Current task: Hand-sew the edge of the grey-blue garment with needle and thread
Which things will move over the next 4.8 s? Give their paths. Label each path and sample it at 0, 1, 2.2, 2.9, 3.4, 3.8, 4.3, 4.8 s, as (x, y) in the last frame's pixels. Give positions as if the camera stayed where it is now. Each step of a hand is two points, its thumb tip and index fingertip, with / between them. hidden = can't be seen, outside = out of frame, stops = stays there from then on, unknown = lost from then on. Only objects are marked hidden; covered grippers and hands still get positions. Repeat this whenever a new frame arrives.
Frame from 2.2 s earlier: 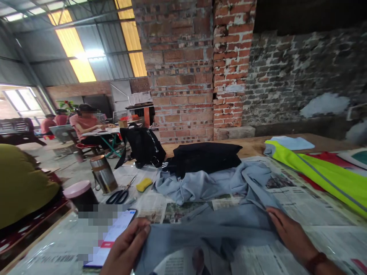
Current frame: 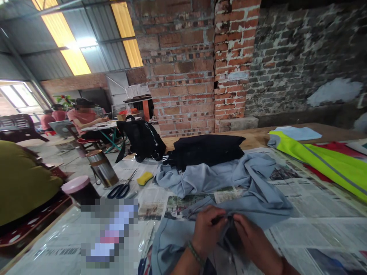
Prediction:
grey-blue garment: (238, 206) (235, 203) (233, 203) (235, 204) (229, 223) (231, 228) (233, 216) (233, 214)
sewing needle with thread: (231, 217) (223, 214) (225, 217) (225, 211) (226, 202) (226, 197) (226, 188) (234, 164)
left hand: (224, 219)/(228, 217) (220, 220)/(226, 219) (223, 222)/(227, 221) (222, 220)/(225, 220) (220, 220)/(223, 222) stops
right hand: (236, 222)/(230, 222) (226, 218)/(225, 217) (227, 217)/(226, 218) (226, 210)/(225, 214) (227, 202)/(228, 203) (225, 198)/(224, 195) (226, 185)/(224, 186) (235, 162)/(234, 162)

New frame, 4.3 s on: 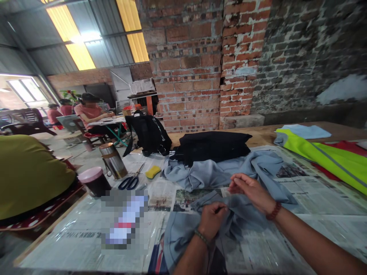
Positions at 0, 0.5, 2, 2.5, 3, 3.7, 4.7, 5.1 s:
sewing needle with thread: (234, 182) (243, 158) (259, 124) (261, 119) (262, 119) (258, 138) (230, 217) (230, 215)
right hand: (235, 178)/(232, 179) (244, 157)/(242, 157) (261, 123)/(258, 122) (262, 118)/(260, 117) (263, 117)/(261, 116) (260, 136)/(256, 135) (231, 223)/(229, 224) (232, 220)/(230, 223)

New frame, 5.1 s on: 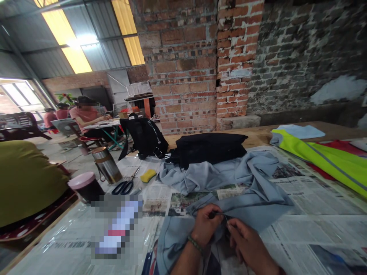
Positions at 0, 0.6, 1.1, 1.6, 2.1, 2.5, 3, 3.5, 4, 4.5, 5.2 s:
grey-blue garment: (238, 205) (238, 206) (238, 206) (237, 202) (233, 214) (233, 216) (232, 218) (233, 214) (232, 215) (237, 200) (237, 203)
sewing needle with thread: (226, 219) (226, 219) (225, 218) (233, 206) (227, 204) (226, 209) (224, 209) (222, 199) (221, 192) (221, 214) (224, 216)
right hand: (228, 225)/(226, 228) (227, 224)/(225, 227) (227, 223)/(224, 227) (238, 212)/(232, 211) (235, 204)/(228, 207) (230, 205)/(224, 210) (224, 200)/(222, 199) (221, 200)/(225, 203) (228, 197)/(223, 198) (225, 220)/(220, 219) (233, 225)/(226, 225)

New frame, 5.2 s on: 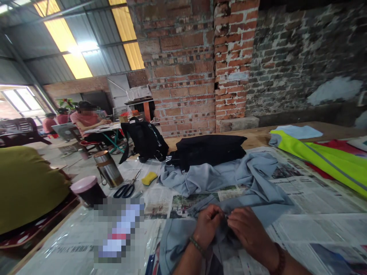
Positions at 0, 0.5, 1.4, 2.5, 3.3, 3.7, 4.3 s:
grey-blue garment: (238, 203) (236, 205) (238, 208) (237, 207) (239, 208) (239, 210) (240, 212)
sewing needle with thread: (226, 216) (226, 221) (259, 165) (287, 140) (240, 235) (227, 227) (226, 224)
left hand: (223, 215)/(222, 217) (223, 215)/(221, 217) (225, 213)/(222, 217) (225, 213)/(222, 216) (216, 226)/(223, 212) (219, 221)/(223, 222) (220, 222)/(224, 224)
right hand: (234, 225)/(227, 225) (238, 234)/(230, 225) (259, 164)/(258, 163) (288, 141)/(286, 138) (244, 231)/(239, 237) (229, 233)/(227, 238) (228, 229)/(227, 236)

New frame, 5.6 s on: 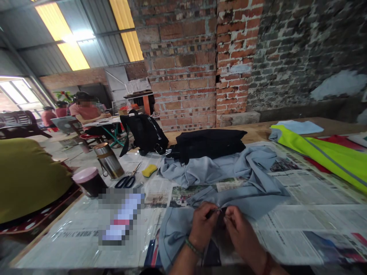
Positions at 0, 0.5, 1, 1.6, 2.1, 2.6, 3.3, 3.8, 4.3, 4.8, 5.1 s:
grey-blue garment: (236, 199) (231, 200) (233, 213) (231, 214) (234, 203) (232, 202) (233, 201) (227, 209) (228, 211) stops
sewing needle with thread: (222, 209) (233, 193) (221, 198) (221, 184) (221, 159) (231, 138) (233, 129) (218, 194) (221, 205) (219, 206) (219, 203)
left hand: (218, 212)/(221, 215) (218, 215)/(222, 215) (218, 213)/(221, 213) (217, 212)/(218, 212) (216, 211)/(217, 211) (216, 210)/(217, 210) (216, 211)/(217, 210) (210, 219)/(214, 212) (217, 216)/(220, 219) (217, 216)/(221, 218) (219, 218)/(224, 221)
right hand: (225, 215)/(225, 217) (234, 200)/(232, 199) (221, 197)/(222, 203) (221, 181)/(222, 185) (221, 162)/(222, 162) (231, 137)/(232, 136) (236, 128)/(237, 127) (223, 195)/(220, 199) (227, 202)/(224, 206) (226, 204)/(220, 210) (222, 206)/(214, 199)

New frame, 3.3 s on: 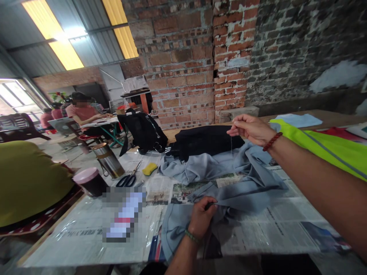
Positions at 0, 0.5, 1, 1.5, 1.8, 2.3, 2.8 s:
grey-blue garment: (233, 196) (227, 204) (229, 205) (229, 207) (229, 208) (228, 209) (227, 204)
sewing needle with thread: (232, 125) (218, 190) (221, 200) (219, 201) (219, 198) (218, 200) (217, 186)
left hand: (216, 206)/(218, 205) (210, 214)/(214, 207) (217, 211)/(221, 214) (217, 211)/(221, 213) (219, 213)/(224, 215) (221, 212)/(226, 213) (212, 206)/(216, 205)
right hand: (234, 124)/(235, 123) (223, 191)/(220, 195) (226, 197)/(224, 201) (226, 199)/(220, 205) (222, 201)/(214, 195) (219, 199)/(221, 204) (223, 189)/(220, 192)

